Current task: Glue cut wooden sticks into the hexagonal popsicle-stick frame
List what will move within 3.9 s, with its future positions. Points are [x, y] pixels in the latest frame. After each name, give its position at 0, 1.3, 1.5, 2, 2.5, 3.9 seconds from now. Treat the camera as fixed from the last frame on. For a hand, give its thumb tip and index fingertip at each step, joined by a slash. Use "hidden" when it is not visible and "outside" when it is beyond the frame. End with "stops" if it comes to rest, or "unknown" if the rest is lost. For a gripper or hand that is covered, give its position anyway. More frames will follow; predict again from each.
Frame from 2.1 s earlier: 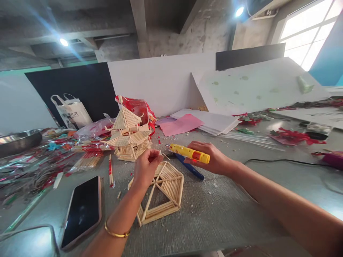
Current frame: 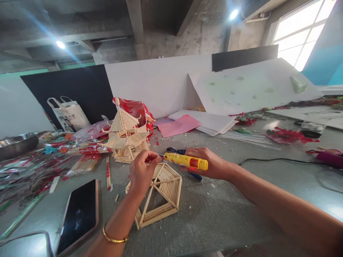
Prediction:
yellow hot glue gun: [186, 161] [184, 174] stops
short cut wooden stick: [159, 156] [152, 156] stops
left hand: [159, 158]/[157, 158] [145, 151]/[144, 151] stops

